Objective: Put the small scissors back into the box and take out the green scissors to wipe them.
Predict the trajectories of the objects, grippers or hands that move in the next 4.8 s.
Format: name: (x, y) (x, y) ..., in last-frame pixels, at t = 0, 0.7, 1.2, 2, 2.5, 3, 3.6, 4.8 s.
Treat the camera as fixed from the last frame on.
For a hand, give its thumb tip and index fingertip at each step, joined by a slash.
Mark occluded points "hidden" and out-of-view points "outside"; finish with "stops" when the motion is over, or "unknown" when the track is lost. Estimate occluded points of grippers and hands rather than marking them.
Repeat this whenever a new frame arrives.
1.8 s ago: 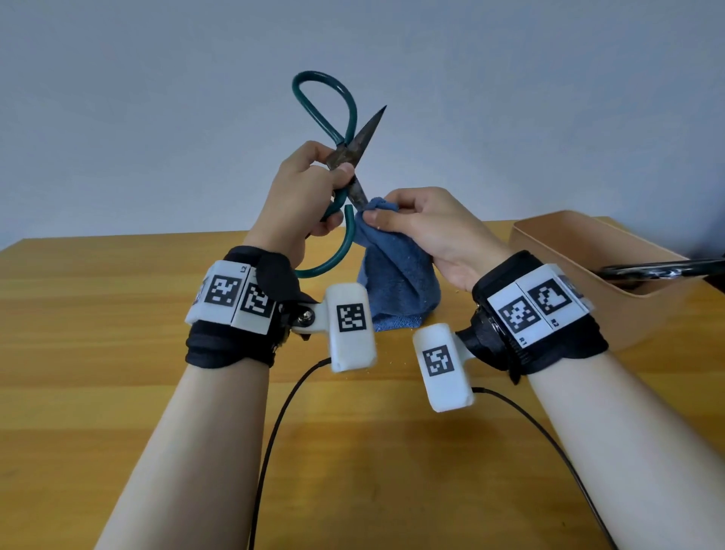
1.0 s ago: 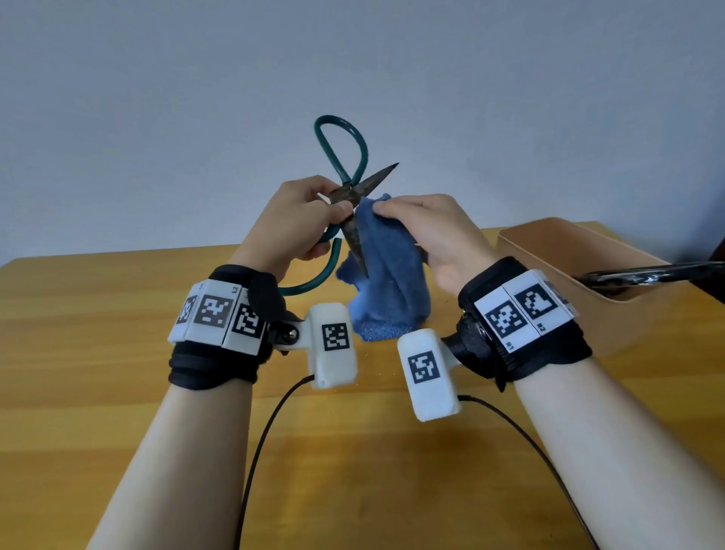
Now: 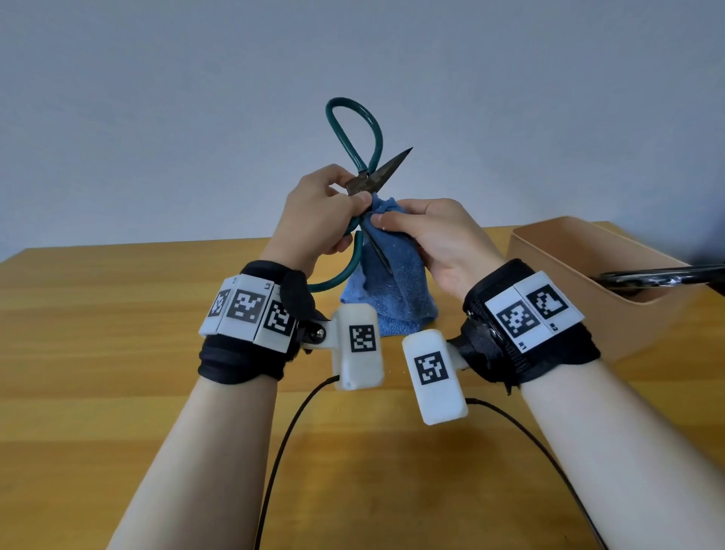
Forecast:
green-handled scissors: (361, 186) (323, 157) (322, 169) (360, 175) (357, 181) (350, 178) (356, 185) (340, 171)
blue cloth: (394, 272) (409, 269) (399, 260) (401, 265) (397, 266) (399, 268) stops
left hand: (363, 190)/(363, 194) (326, 159)/(325, 160) (329, 167)/(321, 168) (368, 184)/(357, 187) (365, 187)/(356, 189) (359, 185)/(351, 188) (361, 192)/(353, 197) (346, 174)/(342, 175)
right hand: (373, 220)/(370, 217) (387, 222)/(389, 220) (382, 191)/(391, 175) (380, 200)/(394, 198) (388, 204)/(400, 204) (392, 201)/(401, 199) (373, 215)/(374, 222) (365, 215)/(377, 228)

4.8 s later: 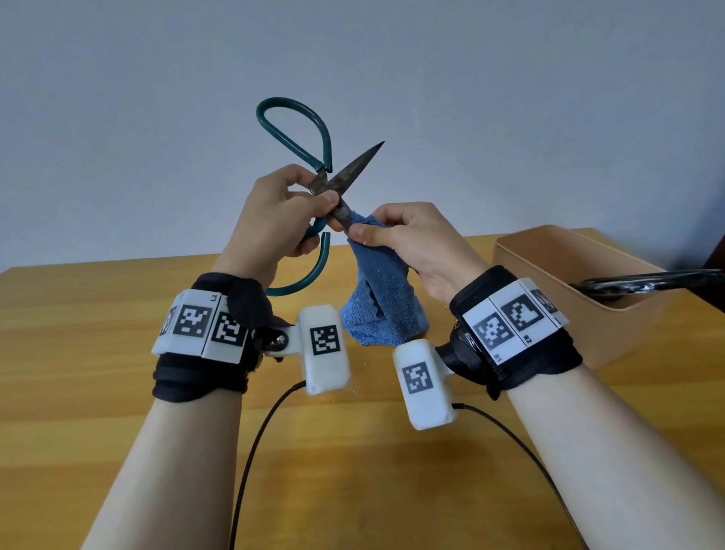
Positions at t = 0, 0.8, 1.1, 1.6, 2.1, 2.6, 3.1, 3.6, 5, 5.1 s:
green-handled scissors: (324, 187) (330, 196) (300, 191) (275, 189) (334, 211) (344, 231) (350, 225) (347, 198) (578, 214) (618, 223)
blue cloth: (382, 286) (374, 287) (372, 294) (383, 307) (386, 323) stops
left hand: (330, 189)/(326, 191) (337, 200)/(334, 203) (306, 191)/(302, 194) (281, 192)/(283, 196) (332, 209)/(353, 228) (336, 211)/(365, 240) (299, 191)/(318, 237) (318, 245)/(331, 235) (588, 220)/(550, 216) (619, 222)/(578, 229)
right hand: (350, 229)/(363, 241) (348, 224)/(346, 232) (341, 243)/(343, 246) (386, 258)/(374, 231) (373, 218)/(364, 175) (378, 212)/(374, 222) (393, 203)/(394, 224) (386, 201)/(390, 225) (567, 184)/(567, 195) (587, 190)/(581, 204)

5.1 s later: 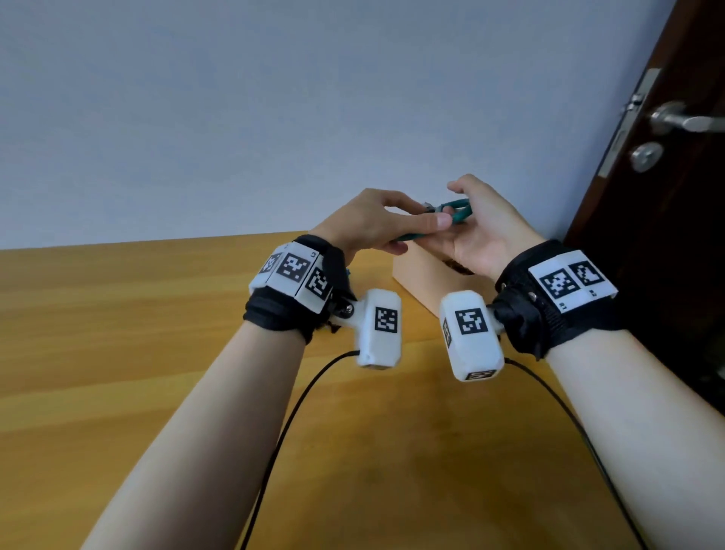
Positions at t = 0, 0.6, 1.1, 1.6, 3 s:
green-handled scissors: (442, 211) (498, 207) (481, 231) (511, 243) (511, 243)
blue cloth: (302, 294) (302, 294) (302, 294) (302, 294) (369, 308)
left hand: (453, 211)/(436, 217) (483, 208)/(468, 235) (467, 229)/(461, 240) (353, 246)/(342, 241) (357, 285)/(369, 283)
right hand: (441, 188)/(441, 198) (479, 199)/(478, 200) (505, 181)/(516, 181) (406, 202)/(405, 199) (362, 284)/(368, 290)

